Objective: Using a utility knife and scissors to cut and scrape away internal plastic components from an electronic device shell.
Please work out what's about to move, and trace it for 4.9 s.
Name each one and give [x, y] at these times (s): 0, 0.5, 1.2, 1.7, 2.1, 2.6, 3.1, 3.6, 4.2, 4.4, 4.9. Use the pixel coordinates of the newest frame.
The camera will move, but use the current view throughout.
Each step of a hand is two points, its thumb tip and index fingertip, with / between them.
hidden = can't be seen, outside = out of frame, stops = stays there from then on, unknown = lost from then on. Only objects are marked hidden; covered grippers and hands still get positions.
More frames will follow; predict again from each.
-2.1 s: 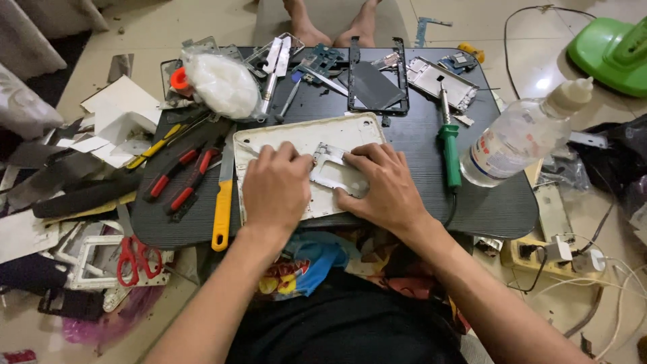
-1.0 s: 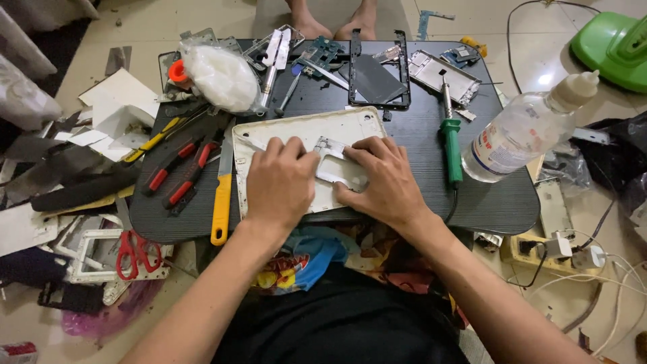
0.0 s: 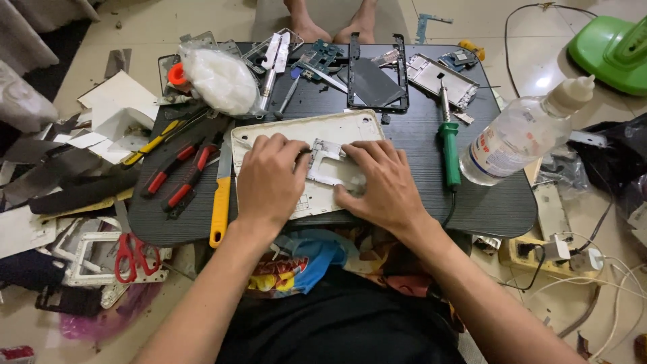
left hand: [306, 152]/[307, 149] [313, 161]/[316, 161] [312, 160]/[317, 163] [310, 164]/[314, 166] [313, 171]/[318, 174] [313, 165]/[318, 165] [313, 160]/[319, 158] [311, 163]/[321, 160] [318, 170]/[324, 160] [328, 172]/[336, 163] [325, 163]/[331, 160]
right hand: [337, 189]/[343, 146] [334, 182]/[344, 147] [330, 184]/[343, 148] [328, 183]/[342, 148] [328, 184]/[343, 148] [328, 183]/[343, 147] [326, 187]/[352, 129] [329, 187]/[352, 131] stops

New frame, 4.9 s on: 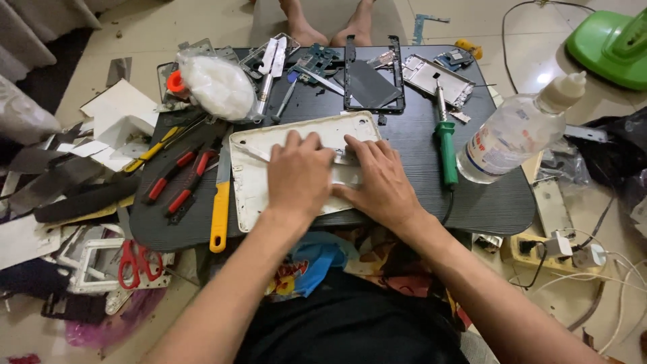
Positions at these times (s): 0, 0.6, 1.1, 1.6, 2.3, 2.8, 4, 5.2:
silver-white phone midframe: [341, 169] [339, 167] [339, 168] [341, 169] [344, 168] [339, 165] [349, 162] [350, 157]
left hand: [324, 164]/[330, 161] [325, 165]/[322, 161] [311, 162]/[320, 162] [315, 160]/[317, 159] [336, 163]/[332, 159] [291, 146]/[291, 142] [312, 169]/[319, 169] [324, 171]/[329, 173]
right hand: [331, 190]/[347, 134] [330, 189]/[348, 137] [330, 189]/[349, 137] [332, 191]/[346, 140] [334, 190]/[349, 140] [348, 190]/[363, 138] [353, 179]/[380, 142] [351, 181]/[376, 146]

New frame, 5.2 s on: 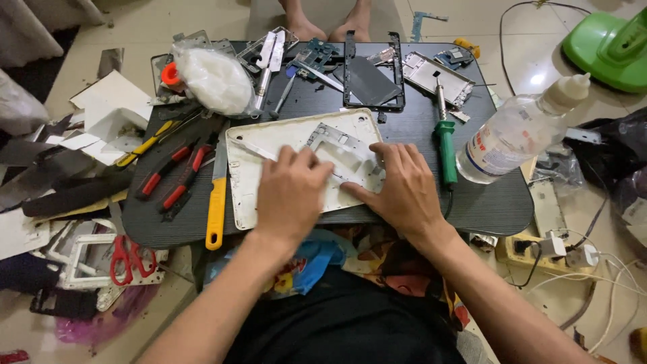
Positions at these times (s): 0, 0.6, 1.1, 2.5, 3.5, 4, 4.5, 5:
silver-white phone midframe: [347, 157] [344, 149] [339, 164] [342, 164] [345, 161] [322, 160] [323, 173] [333, 187]
small dark sandpaper piece: hidden [306, 172] [306, 176] hidden [307, 176] [289, 165] [294, 161] [296, 169]
left hand: [320, 171]/[325, 173] [313, 165]/[315, 164] [317, 174]/[315, 167] [319, 177]/[324, 179] [317, 171]/[319, 172] [280, 160]/[274, 163] [296, 167]/[297, 168] [299, 165]/[301, 163]
right hand: [347, 182]/[373, 146] [345, 174]/[372, 155] [360, 175]/[354, 155] [345, 185]/[351, 153] [370, 166]/[340, 128] [356, 173]/[331, 127] [348, 195]/[333, 152] [330, 211]/[347, 149]

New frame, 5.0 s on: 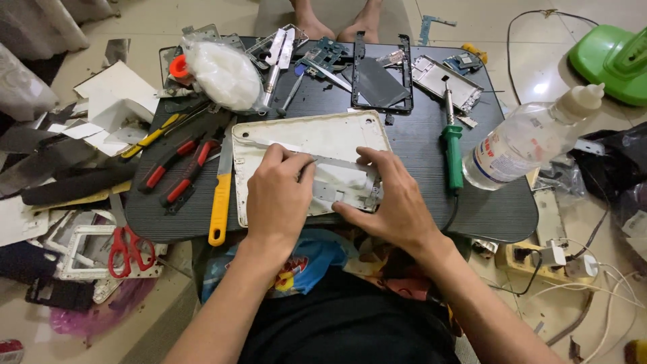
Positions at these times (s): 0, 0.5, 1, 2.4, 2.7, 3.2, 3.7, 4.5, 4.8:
left hand: [309, 162]/[311, 159] [311, 163]/[316, 163] [305, 166]/[309, 166] [302, 177]/[306, 174] [307, 170]/[312, 172] [295, 162]/[302, 164] [305, 168]/[310, 165] [300, 167]/[307, 167] [294, 165]/[303, 161]
right hand: [338, 209]/[358, 148] [337, 214]/[357, 159] [338, 214]/[355, 165] stops

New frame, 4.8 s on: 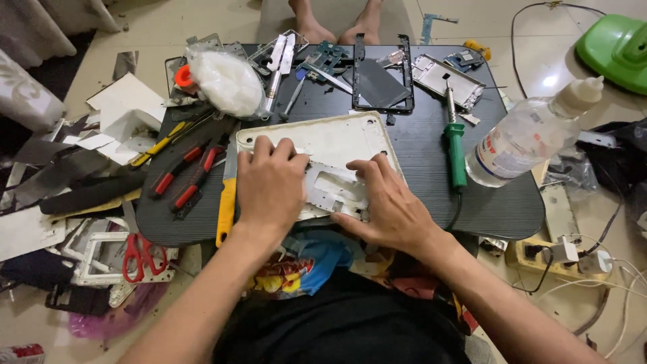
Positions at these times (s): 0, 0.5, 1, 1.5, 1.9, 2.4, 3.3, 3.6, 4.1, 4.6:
silver-white phone midframe: [333, 190] [332, 189] [334, 189] [338, 188] [333, 187] [341, 170] stops
thin metal tweezers: [265, 147] [265, 147] [265, 147] [265, 147] [265, 147] [289, 141] [275, 144] stops
left hand: [292, 168]/[301, 163] [297, 171]/[303, 170] [305, 173]/[310, 165] [313, 176]/[322, 171] [299, 171]/[308, 166] [299, 159]/[303, 154] [316, 172]/[324, 169] [325, 177]/[332, 173] stops
right hand: [335, 214]/[351, 164] [335, 214]/[349, 163] [334, 213]/[352, 164] [336, 212]/[354, 165] [334, 211]/[352, 164] [344, 194]/[370, 153] [342, 193]/[370, 154] stops

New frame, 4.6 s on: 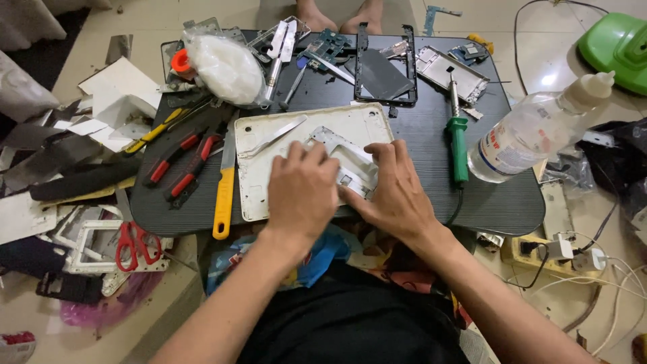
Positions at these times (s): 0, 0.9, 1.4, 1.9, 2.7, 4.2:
left hand: [326, 174]/[333, 169] [319, 167]/[326, 165] [323, 171]/[331, 168] [328, 181]/[335, 175] [321, 179]/[333, 173] [314, 174]/[320, 171]

